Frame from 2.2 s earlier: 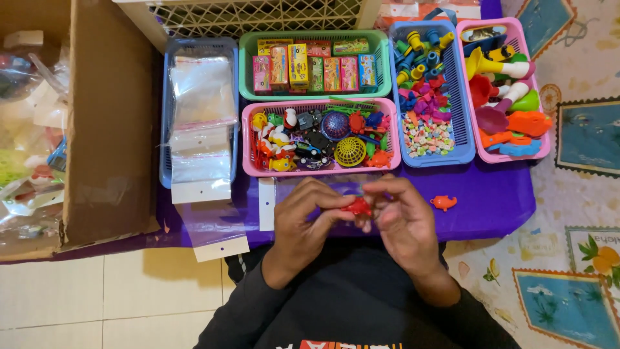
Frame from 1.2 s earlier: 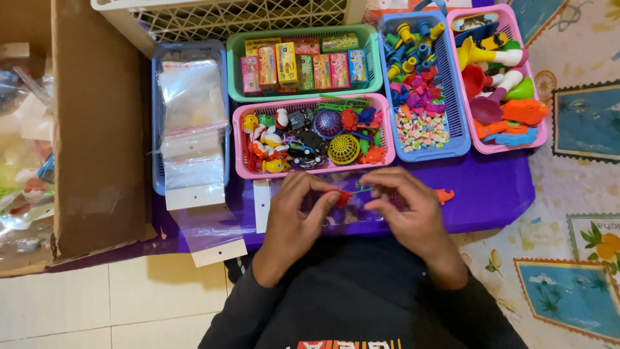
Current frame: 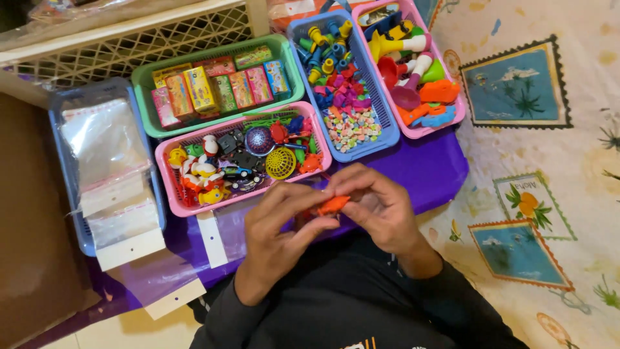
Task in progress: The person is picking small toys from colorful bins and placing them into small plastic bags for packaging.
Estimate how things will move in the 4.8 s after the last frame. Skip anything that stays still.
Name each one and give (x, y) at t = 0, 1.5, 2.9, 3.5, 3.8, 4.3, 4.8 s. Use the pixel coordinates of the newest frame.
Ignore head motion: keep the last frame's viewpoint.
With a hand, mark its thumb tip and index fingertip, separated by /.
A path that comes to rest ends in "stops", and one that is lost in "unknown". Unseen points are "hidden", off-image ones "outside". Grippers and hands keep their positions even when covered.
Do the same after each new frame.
small orange toy fish: (333, 206) (285, 224) (295, 236) (292, 235) (292, 236) (279, 210) (288, 214)
pink toy scoop net: (314, 213) (314, 213) (314, 213) (314, 213) (314, 213) (314, 213) (355, 194)
left hand: (339, 219)/(330, 193) (300, 244)/(281, 208) (296, 248)/(285, 231) (298, 246)/(285, 224) (298, 242)/(290, 222) (292, 212)/(286, 197) (296, 219)/(293, 199)
right hand: (345, 204)/(338, 187) (298, 232)/(300, 211) (320, 223)/(314, 211) (314, 233)/(314, 213) (312, 231)/(314, 217) (322, 190)/(320, 169) (353, 200)/(350, 181)

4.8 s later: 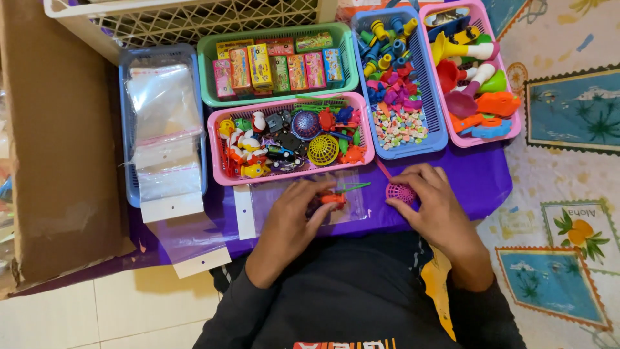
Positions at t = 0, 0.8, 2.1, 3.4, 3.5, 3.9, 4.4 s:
small red toy sea creature: (337, 204) (341, 203) hidden (387, 198) stops
small orange toy fish: (332, 199) (413, 173) stops
pink toy scoop net: (399, 192) (410, 199) (410, 199) (405, 215) (392, 211) (348, 199) (353, 218)
left hand: (334, 206)/(336, 185) (346, 211)/(343, 197) (379, 203)/(380, 196) (343, 208)/(343, 196) (341, 207)/(342, 197) (346, 207)/(354, 194) (342, 212)/(353, 206)
right hand: (390, 199)/(391, 180) (417, 179)/(417, 166) (387, 199)/(382, 191) (406, 231)/(398, 196) (387, 226)/(384, 189) (365, 204)/(362, 176) (393, 206)/(378, 204)

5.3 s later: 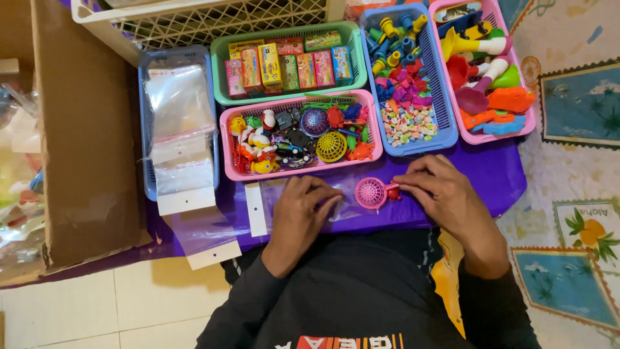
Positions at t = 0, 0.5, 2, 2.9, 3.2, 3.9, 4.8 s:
pink toy scoop net: (371, 193) (351, 197) (323, 205) (299, 207) (295, 207) stops
left hand: (339, 199)/(339, 195) (339, 200)/(341, 196) (336, 201)/(336, 196) (320, 211)/(308, 185) (313, 208)/(307, 186) (286, 199)/(287, 188) (322, 199)/(320, 191)
right hand: (402, 183)/(395, 178) (379, 190)/(371, 186) (360, 199)/(363, 180) (357, 191)/(352, 182) (360, 190)/(356, 176) (353, 201)/(346, 174) (417, 173)/(421, 160)

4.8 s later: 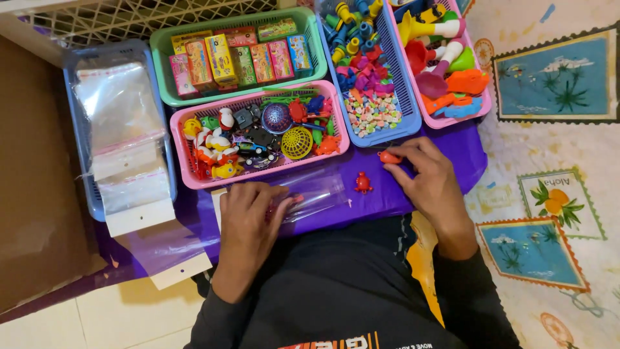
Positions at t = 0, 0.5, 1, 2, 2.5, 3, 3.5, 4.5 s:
green toy fishing rod: (389, 148) (388, 147) (381, 159) (324, 190) (343, 177) (319, 182) (353, 180) (297, 188)
clear plastic bag with white header: (284, 200) (284, 199) (282, 199) (267, 206) (269, 206) (271, 205) (273, 202) (267, 203)
left hand: (289, 199)/(286, 191) (280, 195)/(280, 187) (289, 192)/(290, 186) (308, 201)/(316, 195) (267, 204)/(261, 178) (252, 226)/(235, 194) (257, 226)/(236, 190) (257, 228)/(244, 192)
right hand: (384, 162)/(386, 149) (404, 150)/(403, 141) (404, 166)/(403, 159) (341, 184)/(336, 170) (373, 172)/(372, 163) (346, 184)/(345, 173) (383, 176)/(381, 172) (333, 189)/(324, 176)

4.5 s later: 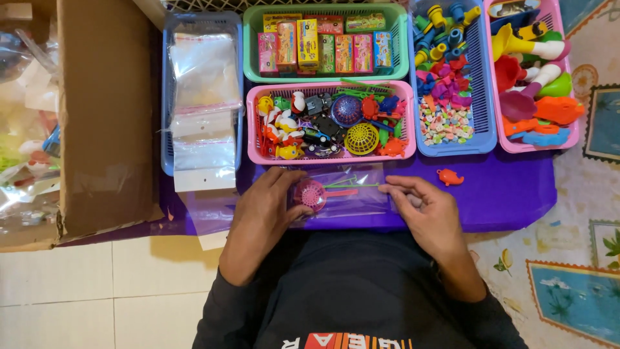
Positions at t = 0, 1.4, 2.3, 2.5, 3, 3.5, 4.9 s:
small red toy sea creature: hidden hidden (399, 184) (387, 187) (365, 198) (334, 198) (334, 198)
green toy fishing rod: (351, 184) (323, 176) stops
left hand: (311, 214)/(306, 177) (313, 208)/(304, 174) (320, 201)/(315, 176) (316, 212)/(312, 178) (308, 213)/(309, 181) (307, 210)/(309, 181) (310, 204)/(312, 185)
right hand: (390, 192)/(384, 178) (397, 197)/(396, 167) (405, 192)/(405, 175) (392, 193)/(394, 184) (379, 193)/(373, 179) (390, 190)/(374, 180) (425, 188)/(411, 172)

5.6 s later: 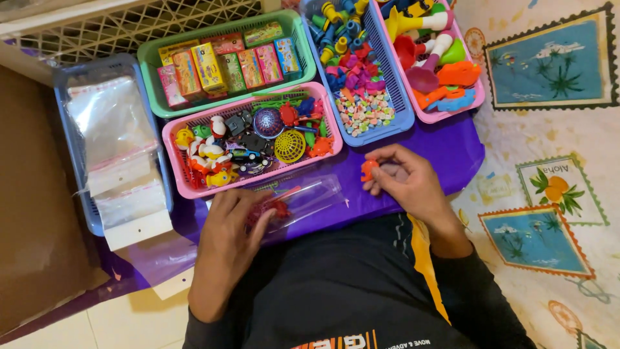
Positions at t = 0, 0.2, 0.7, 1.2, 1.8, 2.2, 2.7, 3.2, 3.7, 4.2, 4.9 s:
small red toy sea creature: (279, 208) (279, 208) (279, 208) (279, 208) (279, 208) (279, 208) (279, 208) (279, 208) (279, 208) (281, 239) (292, 208)
small orange toy fish: (369, 170) (348, 180) (312, 190) (294, 210) (291, 215) (290, 187) (282, 189) (279, 192) (273, 195) (265, 225) (272, 210)
pink toy scoop net: (260, 212) (260, 212) (260, 212) (260, 212) (260, 212) (260, 212) (260, 212) (260, 212) (260, 212) (268, 234) (284, 218)
clear plastic bag with white header: (281, 206) (277, 204) (266, 207) (263, 209) (264, 210) (264, 209) (264, 210) (264, 209) (262, 210) (274, 228) (285, 185)
left hand: (274, 213)/(268, 191) (261, 216)/(254, 190) (254, 230)/(247, 203) (255, 230)/(248, 202) (254, 229)/(248, 204) (254, 231)/(248, 204) (253, 230)/(249, 203) (254, 230)/(249, 204) (254, 229)/(249, 204) (274, 253)/(251, 184) (278, 216)/(265, 188)
right hand: (372, 170)/(368, 160) (351, 180)/(350, 165) (315, 189)/(319, 176) (305, 202)/(301, 199) (304, 211)/(302, 207) (311, 190)/(305, 185) (313, 190)/(297, 183) (322, 199)/(295, 187) (323, 184)/(301, 185) (315, 238)/(292, 228) (302, 191)/(308, 186)

